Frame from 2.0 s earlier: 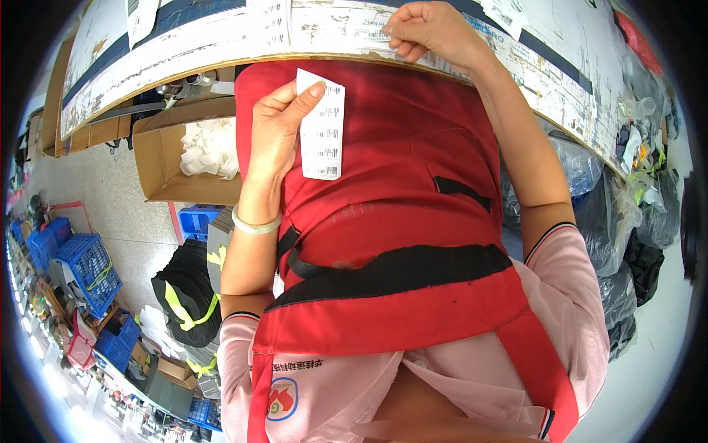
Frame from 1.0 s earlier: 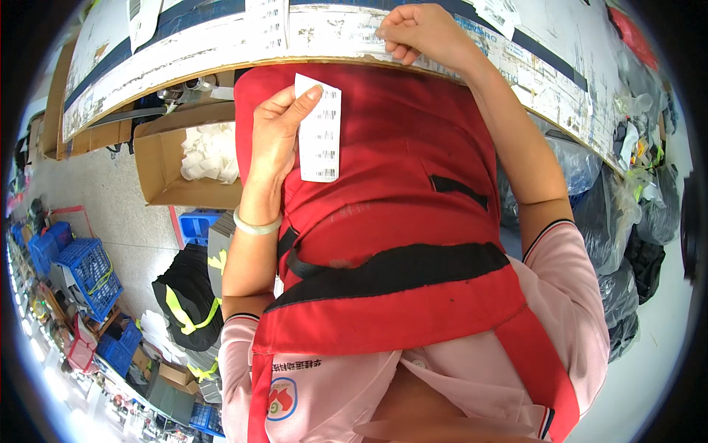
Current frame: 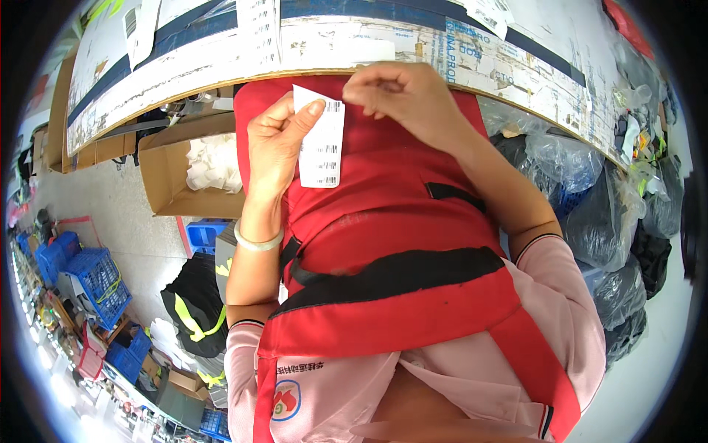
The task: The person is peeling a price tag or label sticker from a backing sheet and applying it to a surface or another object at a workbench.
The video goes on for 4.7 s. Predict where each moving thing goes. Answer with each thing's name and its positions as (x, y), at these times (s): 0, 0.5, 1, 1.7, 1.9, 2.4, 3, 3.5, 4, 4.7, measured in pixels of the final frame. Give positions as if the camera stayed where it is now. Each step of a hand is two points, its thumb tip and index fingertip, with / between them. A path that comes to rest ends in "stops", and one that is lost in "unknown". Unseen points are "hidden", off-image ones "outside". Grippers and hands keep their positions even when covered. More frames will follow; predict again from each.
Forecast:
white label backing sheet: (321, 138) (314, 145) (315, 144) (315, 144) (316, 145) (315, 145) (314, 143) (309, 140) (317, 130) (338, 139)
small white barcode sticker: (325, 107) (315, 119) (365, 46) (360, 44) (360, 44) (360, 45) (368, 45) (475, 19) hidden hidden
left hand: (318, 106)/(324, 104) (297, 93)/(313, 104) (296, 91)/(310, 104) (296, 91)/(312, 102) (296, 91)/(313, 102) (297, 91)/(314, 103) (293, 89)/(310, 101) (277, 90)/(299, 95) (282, 81)/(299, 74) (338, 126)/(340, 116)
right hand: (362, 87)/(357, 85) (338, 124)/(334, 118) (382, 38)/(386, 47) (376, 38)/(382, 46) (377, 39)/(381, 46) (376, 38)/(381, 46) (386, 38)/(387, 43) (490, 21)/(500, 28) (335, 125)/(336, 127) (350, 109)/(348, 105)

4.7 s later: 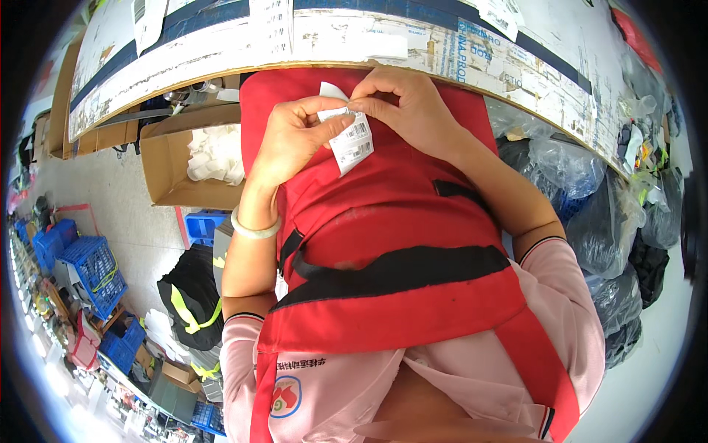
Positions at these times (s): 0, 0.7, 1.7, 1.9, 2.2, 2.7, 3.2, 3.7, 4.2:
white label backing sheet: (346, 133) (330, 118) (334, 121) (334, 122) (336, 122) (338, 126) (336, 126) (332, 131) (329, 128)
small white barcode sticker: (336, 114) (376, 36) (370, 39) (369, 39) (369, 38) (368, 39) (354, 89) (363, 91) (423, 39)
left hand: (347, 119)/(349, 110) (316, 86)/(335, 94) (322, 88)/(340, 94) (323, 90)/(341, 96) (325, 91)/(343, 97) (327, 94)/(345, 99) (329, 100)/(337, 94) (327, 102)/(335, 99) (321, 107)/(326, 91)
right hand: (361, 102)/(359, 99) (395, 29)/(397, 36) (388, 33)/(391, 41) (387, 33)/(391, 42) (386, 33)/(390, 41) (383, 33)/(389, 42) (368, 77)/(371, 80) (385, 87)/(377, 79) (432, 54)/(431, 51)

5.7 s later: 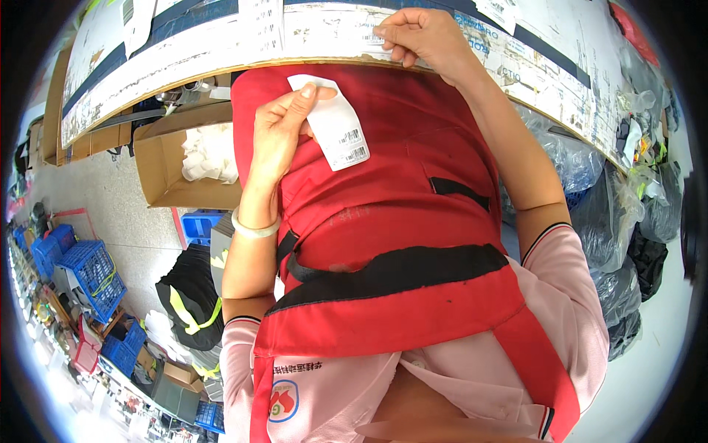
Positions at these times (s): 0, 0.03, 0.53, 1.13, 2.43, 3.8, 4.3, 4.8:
white label backing sheet: (334, 122) (334, 122) (336, 124) (337, 126) (332, 127) (319, 111) (323, 111) (329, 110)
small white barcode sticker: (366, 38) (366, 38) (365, 38) (364, 37) (483, 12) hidden hidden hidden
left hand: (308, 88)/(331, 95) (309, 88)/(331, 95) (313, 89)/(335, 96) (315, 91)/(335, 97) (327, 117)/(332, 98) (305, 97)/(330, 103) (314, 96)/(333, 102) (320, 96)/(339, 102)
right hand: (378, 30)/(381, 36) (378, 30)/(381, 36) (381, 29)/(386, 39) (380, 30)/(385, 37) (492, 18)/(507, 24) (386, 28)/(387, 33) stops

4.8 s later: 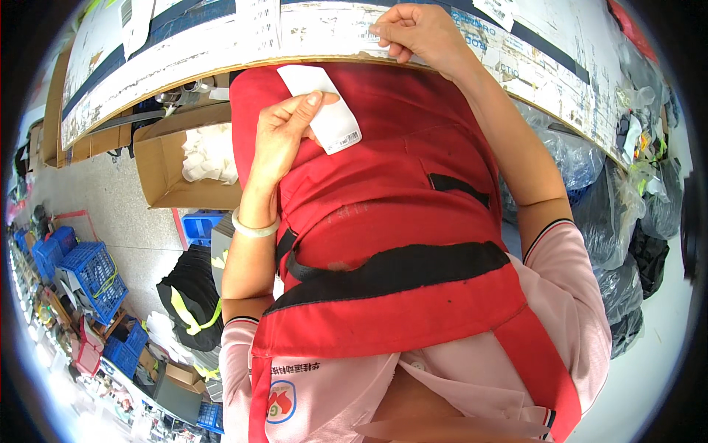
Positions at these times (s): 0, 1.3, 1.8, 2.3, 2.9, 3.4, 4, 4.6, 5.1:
white label backing sheet: (324, 110) (323, 110) (327, 108) (326, 116) (307, 102) (310, 106) (311, 106) (313, 108) (316, 110)
small white barcode sticker: (362, 34) (342, 88) (360, 93) (430, 26) hidden hidden hidden hidden hidden
small white barcode sticker: hidden hidden hidden hidden (326, 116) (370, 36) (360, 38) stops
left hand: (315, 96)/(334, 101) (317, 102)/(327, 98) (324, 108)/(329, 102) (325, 121)/(327, 102) (330, 123)/(335, 116) (304, 101)/(325, 106) (310, 103)/(325, 104) stops
right hand: (379, 30)/(381, 36) (356, 79)/(354, 80) (374, 81)/(369, 80) (439, 37)/(437, 36) (351, 103)/(348, 103) (383, 30)/(382, 34) (373, 29)/(373, 34) (370, 30)/(372, 36) (367, 33)/(370, 36)

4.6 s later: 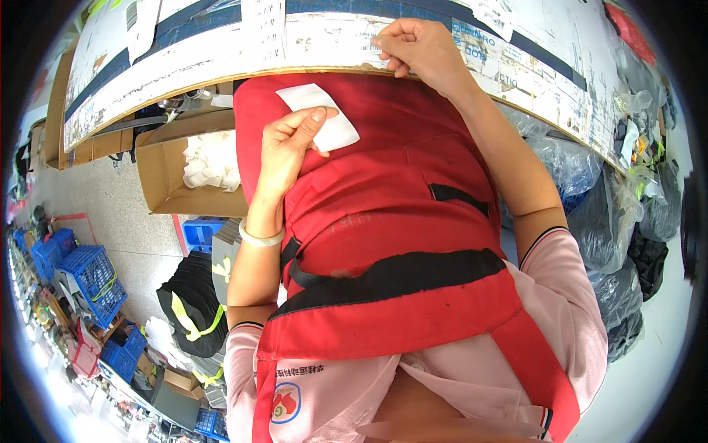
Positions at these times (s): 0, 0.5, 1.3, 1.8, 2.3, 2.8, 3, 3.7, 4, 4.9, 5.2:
white label backing sheet: (320, 116) (322, 118) (320, 120) (299, 127) hidden hidden hidden hidden hidden hidden hidden
white label backing sheet: (264, 30) (264, 30) (264, 30) (264, 30) (264, 30) (264, 30) (253, 21) (292, 166) (298, 172) (329, 141) (321, 134)
small white barcode sticker: (364, 48) (362, 47) (351, 98) (463, 20) outside hidden hidden hidden hidden hidden hidden
small white barcode sticker: hidden hidden hidden hidden hidden hidden hidden (292, 114) (300, 121) (361, 55) (370, 46)
small white barcode sticker: hidden hidden hidden hidden hidden hidden hidden hidden hidden (338, 110) (325, 99)
left hand: (321, 113)/(334, 114) (321, 113)/(335, 114) (321, 117)/(326, 110) (293, 130)/(298, 117) (205, 174)/(209, 170) (212, 161)/(209, 155) (212, 143)/(214, 134) (301, 122)/(307, 116) (304, 125)/(309, 116) (323, 112)/(328, 105) (307, 103)/(312, 100)
right hand: (377, 40)/(379, 46) (374, 43)/(377, 46) (383, 73)/(374, 66) (475, 29)/(474, 20) (452, 19)/(454, 3) (272, 66)/(263, 50) (273, 56)/(269, 47) (317, 111)/(314, 112) (326, 116)/(319, 120) (379, 49)/(375, 52) (388, 39)/(386, 43)

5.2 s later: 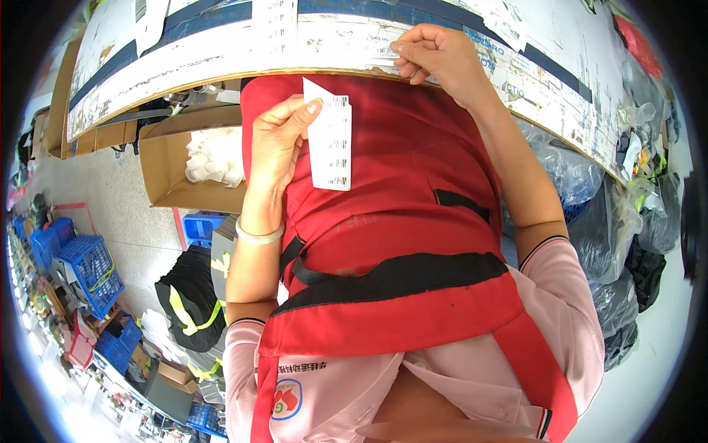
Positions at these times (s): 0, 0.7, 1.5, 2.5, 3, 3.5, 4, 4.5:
small white barcode sticker: (382, 51) (378, 52) (372, 53) (482, 23) hidden hidden hidden hidden
small white barcode sticker: (334, 102) (334, 102) (335, 104) (335, 100) (342, 107) (382, 59) (376, 53) (376, 50)
left hand: (316, 105)/(322, 102) (316, 105)/(322, 103) (318, 105)/(324, 102) (316, 105)/(322, 102) (323, 109)/(330, 104) (301, 92)/(314, 100) (306, 91)/(318, 98) (309, 93)/(319, 98)
right hand: (400, 44)/(397, 48) (391, 47)/(393, 53) (385, 47)/(389, 54) (481, 38)/(486, 42) (356, 104)/(352, 105) (393, 52)/(392, 53) (388, 45)/(391, 50) (393, 45)/(397, 53)

